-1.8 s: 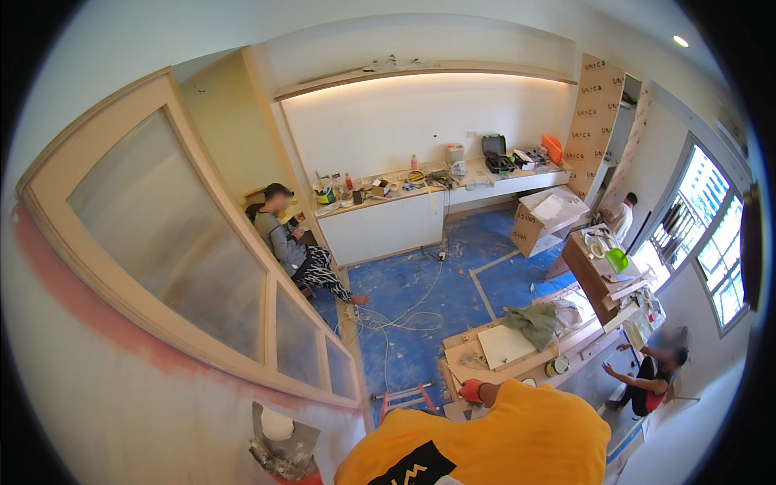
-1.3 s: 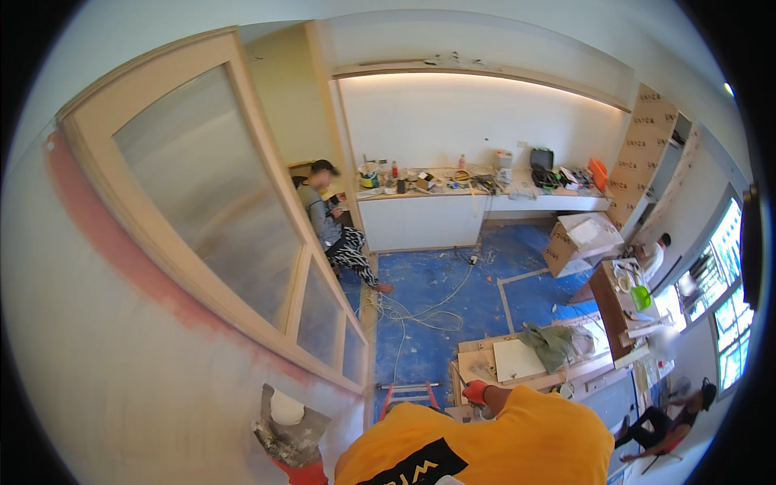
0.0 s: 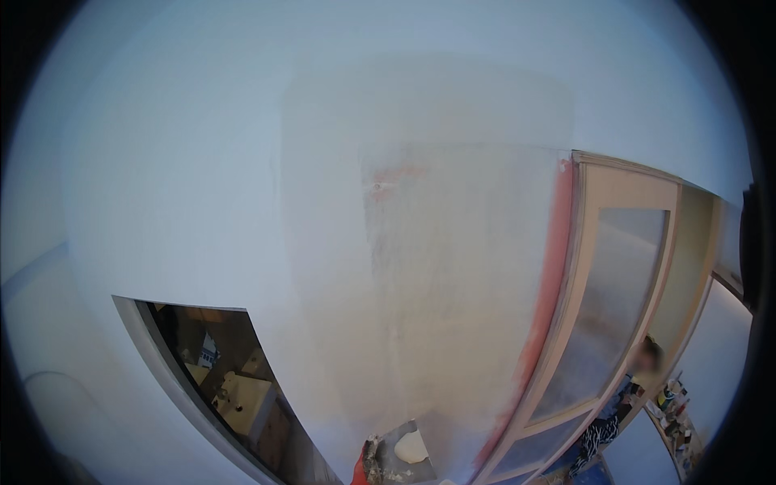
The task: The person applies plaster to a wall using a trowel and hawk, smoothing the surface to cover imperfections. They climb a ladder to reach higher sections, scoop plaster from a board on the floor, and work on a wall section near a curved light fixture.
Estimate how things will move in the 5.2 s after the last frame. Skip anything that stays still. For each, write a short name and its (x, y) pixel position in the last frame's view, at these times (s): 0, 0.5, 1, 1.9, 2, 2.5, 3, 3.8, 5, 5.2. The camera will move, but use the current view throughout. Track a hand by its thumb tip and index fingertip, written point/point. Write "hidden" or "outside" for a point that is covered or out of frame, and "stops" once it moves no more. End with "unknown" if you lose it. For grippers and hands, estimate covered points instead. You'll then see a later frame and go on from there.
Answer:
flat rectangular metal plastering blade: (403, 452) (400, 454) (389, 454) (392, 435) (394, 435) (402, 437) (402, 434) (413, 427) stops
wide putty knife with dark handle: hidden hidden (486, 429) (397, 199) (392, 195) (434, 193) (525, 266) (365, 96) (531, 102) (624, 237)
left hand: (382, 457)/(388, 443) (368, 453)/(377, 443) (361, 446)/(370, 436) (351, 426)/(374, 413) (352, 425)/(375, 413) (396, 450)/(381, 417) (371, 418)/(388, 408) (375, 408)/(398, 397) (378, 409)/(395, 398) (379, 407)/(402, 398)
right hand: (485, 482)/(486, 481) (482, 483)/(484, 480) (508, 458)/(501, 451) (471, 211)/(436, 202) (468, 198)/(433, 185) (505, 209)/(470, 187) (578, 308)/(557, 294) (445, 82)/(393, 78) (589, 118)/(559, 96) (605, 285)/(605, 259)

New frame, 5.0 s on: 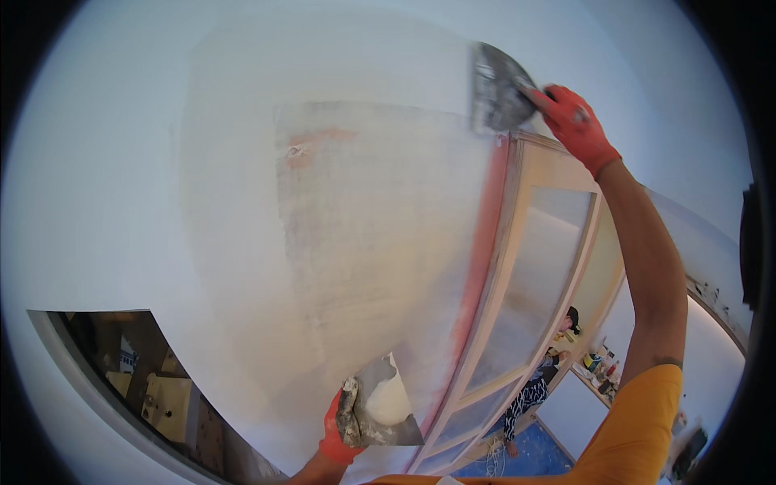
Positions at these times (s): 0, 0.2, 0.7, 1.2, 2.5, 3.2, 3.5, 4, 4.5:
flat rectangular metal plastering blade: (383, 404) (388, 402) (398, 402) (397, 409) (394, 418) (395, 415) (397, 417) (398, 417) (405, 416)
wide putty knife with dark handle: (501, 90) (574, 212) (516, 343) (577, 3) (603, 173) (606, 115) (507, 84) (487, 87) (452, 84)
left hand: (342, 390)/(356, 376) (344, 388)/(365, 374) (340, 389)/(375, 373) (357, 387)/(384, 376) (363, 395)/(384, 392) (366, 395)/(388, 390) (372, 400)/(391, 392) (367, 394)/(389, 393) (395, 415)/(390, 399)
right hand: (551, 112)/(530, 90) (556, 251)/(557, 229) (522, 394)/(516, 376) (601, 36)/(583, 30) (628, 171)/(614, 166) (629, 100)/(627, 96) (510, 59)/(518, 56) (479, 73)/(487, 64) (438, 74)/(439, 58)

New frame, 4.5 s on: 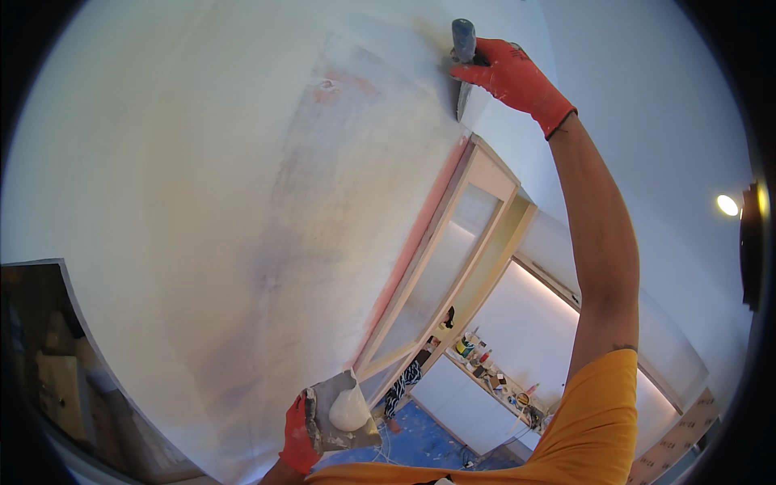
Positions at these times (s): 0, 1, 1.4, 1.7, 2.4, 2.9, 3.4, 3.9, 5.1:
flat rectangular metal plastering blade: (342, 413) (344, 409) (347, 412) (347, 413) (381, 343) (352, 359) (339, 292) (365, 374) outside
wide putty knife with dark handle: (464, 90) (385, 28) outside (650, 11) (409, 333) (428, 402) (418, 353) (418, 303) (360, 314)
left hand: (332, 413)/(321, 396) (330, 411)/(318, 390) (328, 406)/(326, 393) (319, 400)/(328, 391) (354, 325)/(372, 321) (317, 345)/(331, 335) (303, 297)/(309, 273) (288, 351)/(277, 313) (265, 1)/outside
right hand: (460, 76)/(461, 60) outside unknown

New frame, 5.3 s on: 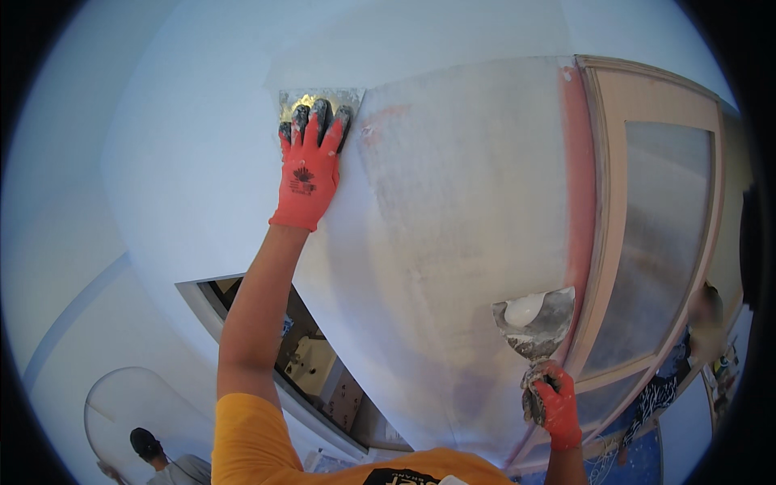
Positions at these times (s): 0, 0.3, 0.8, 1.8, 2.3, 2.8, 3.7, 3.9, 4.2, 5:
flat rectangular metal plastering blade: (320, 109) (326, 131) (376, 298) (395, 334) (435, 354) (308, 3) (334, 226) (336, 275) (407, 313) outside
wide putty knife with dark handle: (535, 321) (533, 322) (534, 322) (506, 362) (506, 327) (514, 327) (519, 326) (520, 325) (499, 343) (521, 310)
left hand: (327, 151)/(336, 119) (334, 178)/(344, 149) (376, 339)/(390, 317) (375, 353)/(370, 329) (393, 361)/(407, 330) (306, 27)/(307, 5) (340, 272)/(354, 243) (339, 317)/(355, 293) (391, 346)/(368, 316) outside
right hand: (537, 382)/(536, 378) (536, 382)/(536, 380) (538, 381)/(537, 378) (531, 412)/(540, 364) (531, 392)/(546, 338) (547, 385)/(556, 332) (551, 383)/(563, 331) (551, 380)/(564, 329) (549, 386)/(544, 332) (557, 375)/(562, 316)

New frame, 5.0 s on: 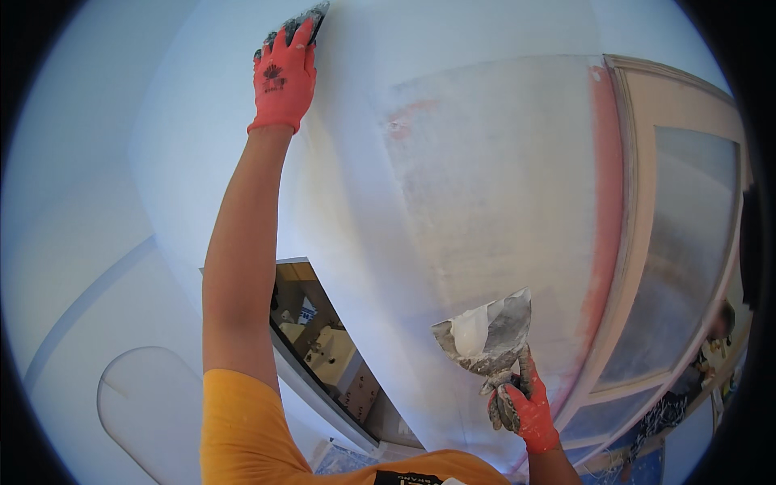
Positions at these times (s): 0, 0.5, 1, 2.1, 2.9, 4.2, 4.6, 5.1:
flat rectangular metal plastering blade: (303, 23) (337, 114) (360, 195) (379, 400) (365, 371) (328, 125) (364, 224) (402, 325)
wide putty knife with dark handle: (485, 335) (492, 336) (496, 335) (502, 348) (466, 389) (514, 357) (520, 362) (533, 361)
left hand: (310, 52)/(311, 28) (350, 150)/(354, 119) (376, 235)/(381, 208) (379, 420)/(375, 404) (352, 391)/(353, 372) (333, 160)/(341, 131) (373, 257)/(383, 232) (411, 353)/(420, 334)
right hand: (506, 389)/(522, 343) (509, 388)/(523, 349) (512, 389)/(526, 351) (515, 399)/(531, 359) (486, 421)/(476, 412) (524, 404)/(521, 389) (533, 410)/(537, 387) (551, 401)/(549, 383)

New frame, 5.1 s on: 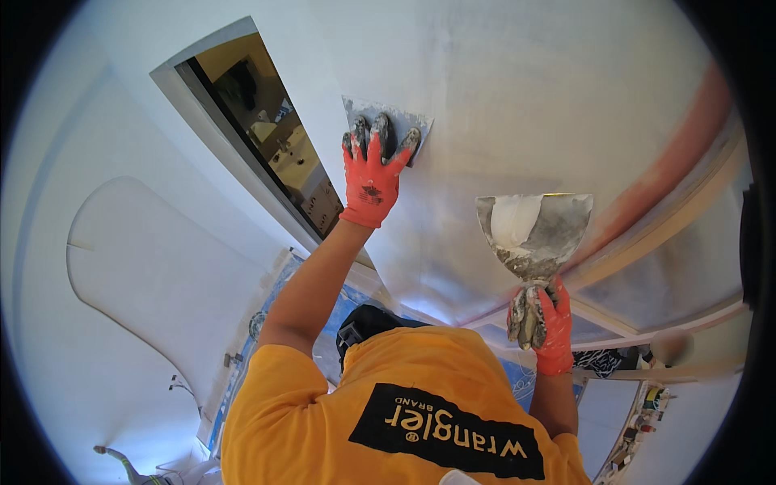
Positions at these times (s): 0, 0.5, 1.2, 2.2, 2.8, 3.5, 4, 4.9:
flat rectangular metal plastering blade: (387, 129) (401, 191) (368, 280) (318, 241) (281, 229) (289, 248) (355, 262) (332, 295)
wide putty knife with dark handle: (535, 234) (536, 233) (415, 290) (511, 342) (495, 354) (502, 352) (521, 365) (415, 310)
left hand: (391, 167)/(409, 146) (405, 222)/(417, 208) (355, 284)/(363, 270) (294, 221)/(309, 223) (258, 212)/(271, 207) (274, 234)/(281, 226) (356, 218)/(366, 236) (338, 269)/(344, 287)
right hand: (538, 293)/(541, 270) (538, 306)/(547, 278) (468, 317)/(454, 295) (504, 367)/(508, 362) (478, 369)/(484, 371) (490, 370)/(497, 374) (485, 360)/(477, 364) (379, 318)/(389, 326)

